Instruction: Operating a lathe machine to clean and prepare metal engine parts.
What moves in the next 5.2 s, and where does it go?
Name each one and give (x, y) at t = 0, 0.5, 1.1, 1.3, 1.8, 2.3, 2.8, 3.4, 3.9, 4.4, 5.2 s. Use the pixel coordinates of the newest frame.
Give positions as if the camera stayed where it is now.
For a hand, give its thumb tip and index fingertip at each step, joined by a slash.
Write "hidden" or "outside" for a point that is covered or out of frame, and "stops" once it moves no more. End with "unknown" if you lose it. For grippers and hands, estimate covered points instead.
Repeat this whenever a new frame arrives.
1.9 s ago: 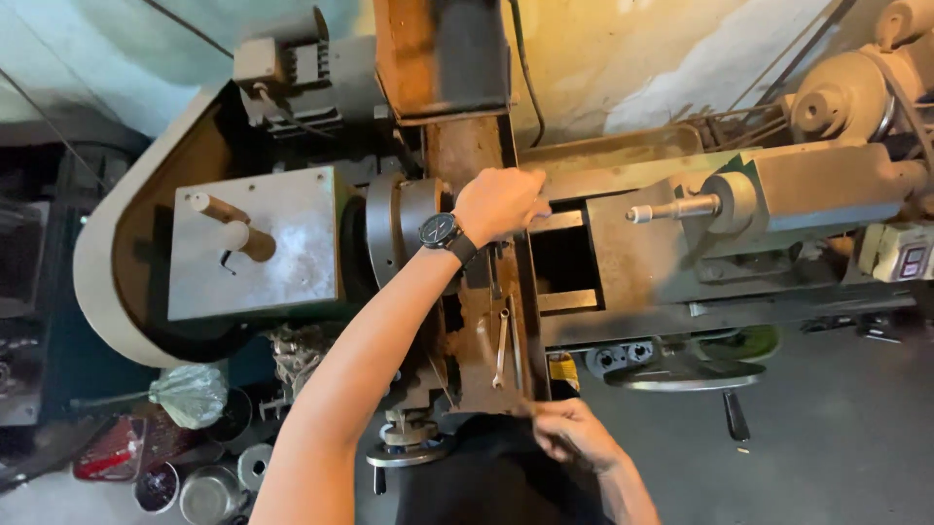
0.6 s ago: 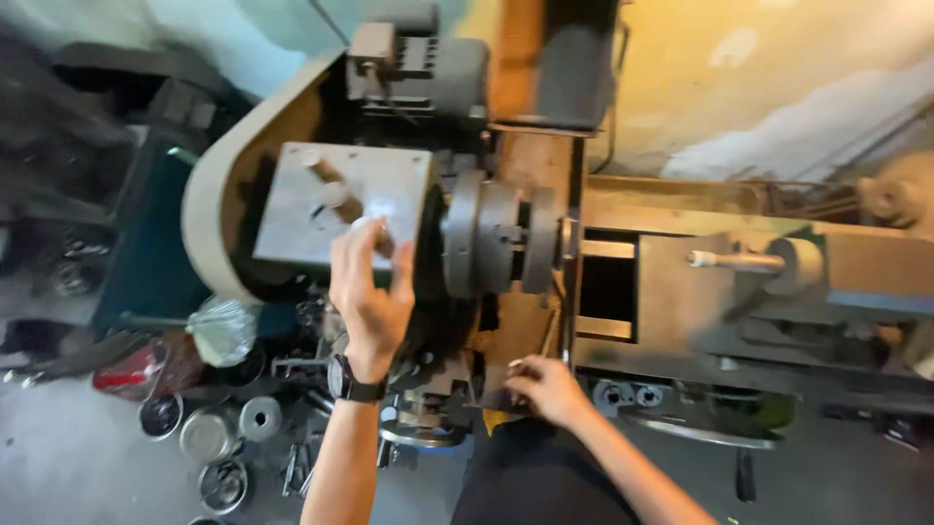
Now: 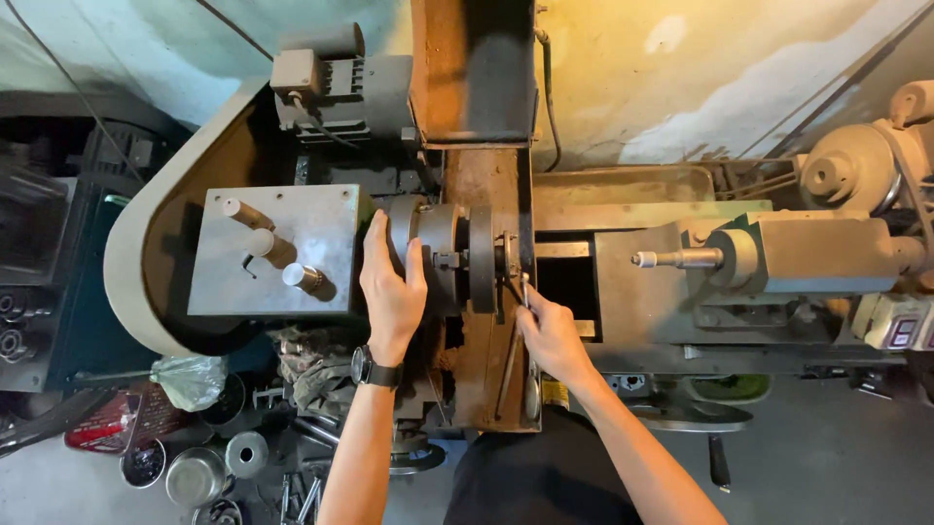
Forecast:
steel wrench: (525, 296) (516, 277) (533, 319) (518, 300) (510, 285) (509, 291) (490, 359) (490, 377) stops
round lathe chuck with faceplate: (442, 258) (441, 270) (439, 261) (444, 263) (445, 267) (435, 255) (418, 235) (414, 240) (418, 245) (413, 255) (413, 255)
steel crank pin: (301, 277) (301, 277) (301, 277) (301, 277) (301, 277) (301, 277) (301, 277) (301, 277) (301, 277) (301, 277) (325, 403)
needle roller bearing: (315, 283) (315, 283) (315, 283) (315, 283) (315, 283) (315, 283) (315, 283) (315, 283) (315, 283) (315, 283) (320, 407)
connecting rod: hidden hidden hidden hidden hidden hidden hidden (483, 250) (483, 253) (494, 343) (363, 397)
left hand: (416, 242)/(383, 214) (412, 244)/(386, 219) (415, 287)/(379, 264) (415, 220)/(381, 200) (414, 226)/(388, 212) (416, 254)/(382, 225) (491, 205)/(478, 185) (483, 211)/(473, 193) (490, 217)/(478, 200) (481, 370)/(486, 344) (384, 385)/(384, 361)
right hand: (521, 308)/(513, 288) (517, 307)/(523, 268) (530, 337)/(530, 297) (520, 324)/(517, 286) (513, 309)/(518, 275) (510, 310)/(504, 281) (494, 329)/(510, 297) (496, 258)/(493, 253) (496, 255)/(494, 251) (498, 273)/(476, 271) (388, 383)/(383, 350)

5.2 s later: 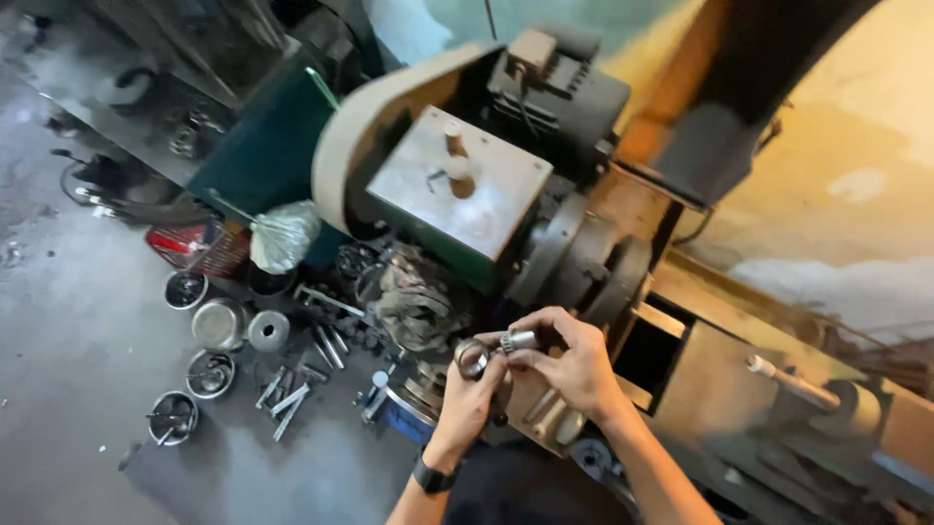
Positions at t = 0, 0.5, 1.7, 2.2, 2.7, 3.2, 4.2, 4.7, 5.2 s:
steel crank pin: (522, 340) (607, 375) (615, 381) (640, 373) (656, 394) (660, 396) (662, 395) (656, 384) (672, 410)
needle roller bearing: (506, 343) (591, 371) (600, 376) hidden hidden hidden hidden hidden hidden
connecting rod: (473, 360) (554, 362) (594, 377) (618, 368) (634, 393) (637, 394) (638, 394) (643, 399) (643, 425)
left hand: (497, 358)/(501, 338) (568, 370)/(569, 340) (604, 390)/(599, 367) (614, 380)/(611, 360) (634, 406)/(631, 376) (640, 410)/(633, 374) (638, 415)/(633, 382) (644, 416)/(638, 386) (646, 425)/(649, 439)
right hand: (514, 356)/(521, 326) (596, 395)/(604, 367) (607, 397)/(615, 371) (656, 373)/(647, 356) (697, 366)/(654, 379) (702, 367)/(662, 382) (703, 371)/(664, 383) (696, 364)/(667, 383) (741, 389)/(690, 412)

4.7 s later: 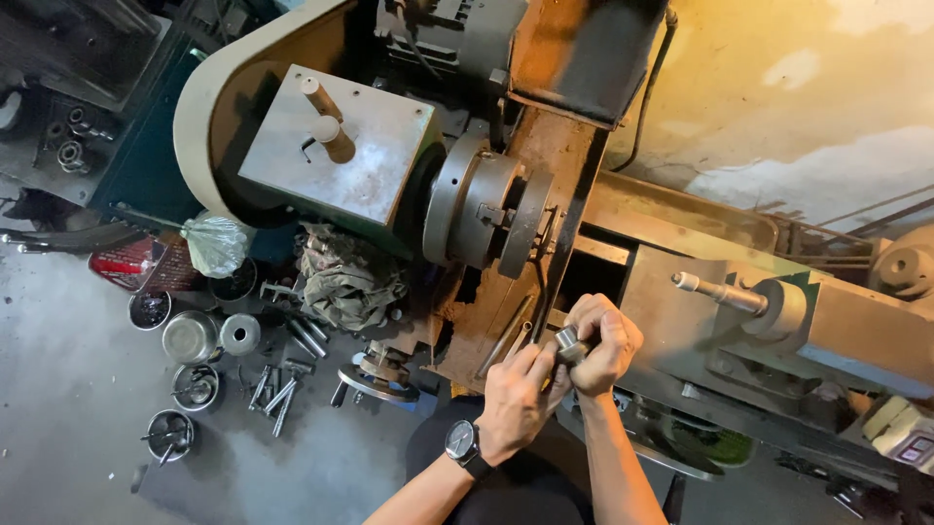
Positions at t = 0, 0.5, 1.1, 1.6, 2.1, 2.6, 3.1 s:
steel crank pin: (571, 343) (578, 373) (577, 355) (577, 343) (579, 356) (577, 348) (573, 379)
connecting rod: (563, 357) (567, 382) (564, 357) (572, 360) (559, 352) (567, 358) (565, 375)
left hand: (566, 373)/(557, 345) (568, 382)/(574, 394) (562, 370)/(559, 343) (569, 368)/(565, 344) (558, 371)/(557, 344) (564, 372)/(561, 345) (546, 383)/(550, 363)
right hand: (610, 315)/(586, 337) (644, 342)/(604, 367) (613, 316)/(586, 335) (628, 317)/(597, 339) (607, 318)/(584, 333) (630, 317)/(595, 342) (560, 401)/(553, 340)

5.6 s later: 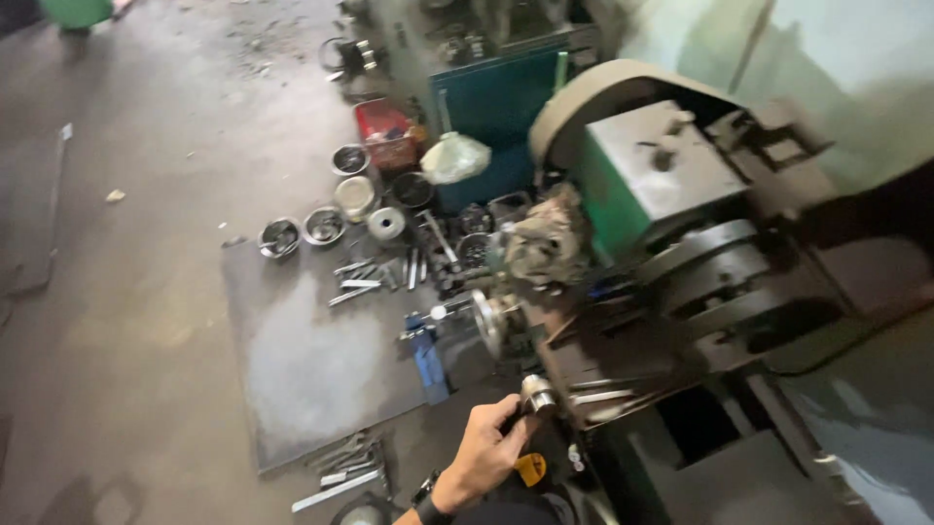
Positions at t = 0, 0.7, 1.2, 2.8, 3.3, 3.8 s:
steel crank pin: (539, 394) (330, 393) (334, 337) hidden hidden hidden
connecting rod: (518, 414) (331, 408) (326, 361) hidden hidden (338, 251)
dirty olive rag: (546, 241) (546, 241) (546, 241) (546, 241) (562, 250) (425, 203)
left hand: (533, 421)/(535, 417) (323, 409)/(344, 400) (313, 357)/(336, 356) unknown

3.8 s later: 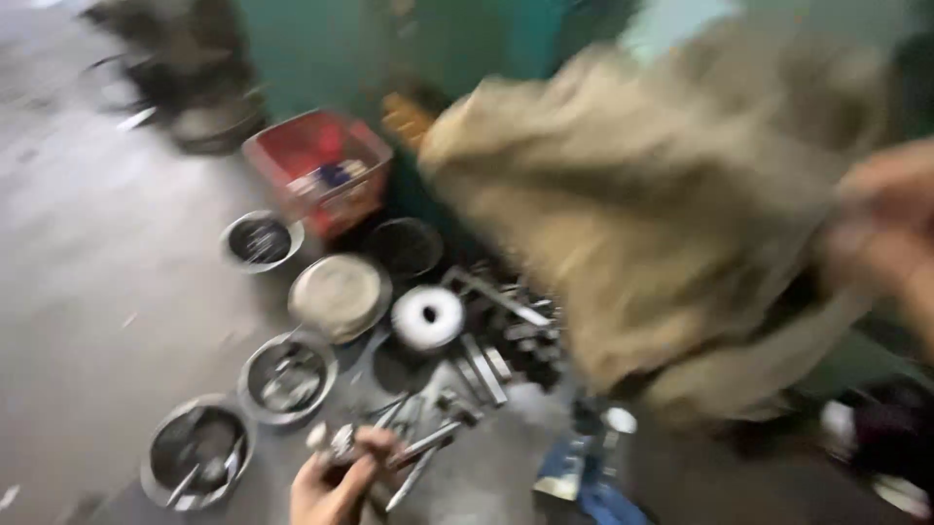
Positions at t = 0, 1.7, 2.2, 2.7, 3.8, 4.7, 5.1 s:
steel crank pin: hidden hidden hidden hidden (443, 459) (479, 300) (442, 302)
needle roller bearing: (346, 442) hidden hidden hidden outside (369, 461) (340, 474)
connecting rod: (336, 464) outside outside outside outside (358, 491) (339, 508)
dirty olive rag: (657, 219) hidden outside outside outside stops
left hand: (353, 451)/(371, 444) outside outside outside outside (360, 470)/(366, 462) (329, 486)/(335, 482)

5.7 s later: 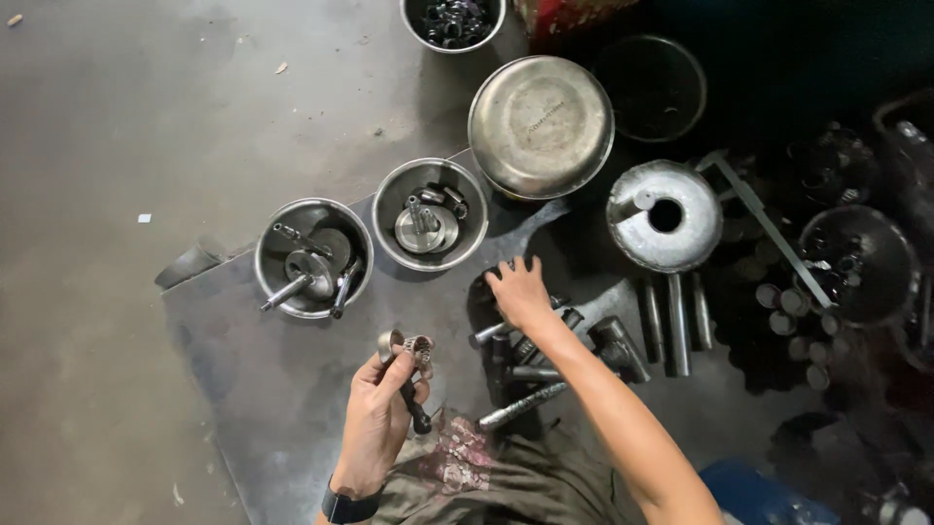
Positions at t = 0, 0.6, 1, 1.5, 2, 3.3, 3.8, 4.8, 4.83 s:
needle roller bearing: (419, 350) (429, 352) (430, 350) (434, 346) (440, 347) (429, 348) (422, 344) (420, 337) (422, 336)
connecting rod: (404, 382) (416, 384) (415, 384) (420, 380) (427, 380) (418, 385) (412, 383) (425, 381) (426, 382)
snap ring pliers: (504, 292) (561, 274) stops
small steel-handled hammer: (533, 375) (533, 375) (572, 378) (683, 314) (655, 334) stops
long steel bar: (498, 331) (498, 331) (498, 331) (498, 331) (514, 319) (544, 341) stops
ribbed steel cylinder: (533, 342) (533, 342) (533, 342) (533, 342) (528, 348) (560, 363) stops
shallow steel dish: (541, 127) (541, 127) (541, 127) (541, 127) (541, 127) (541, 127) (554, 113) (462, 329) (462, 329)
left hand: (403, 358)/(410, 354) (414, 359)/(420, 355) (412, 354)/(422, 349) (416, 353)/(426, 346) (427, 350)/(436, 349) (416, 356)/(423, 353) (409, 353)/(416, 349) (410, 349)/(423, 335) (413, 348)/(425, 335)
right hand: (499, 305)/(487, 271) (513, 345)/(517, 328) (546, 378)/(541, 365) (667, 334)/(681, 322) (516, 338)/(519, 316) (557, 236)/(553, 223) (577, 177)/(582, 183) (481, 376)/(484, 360) (480, 376)/(481, 362)

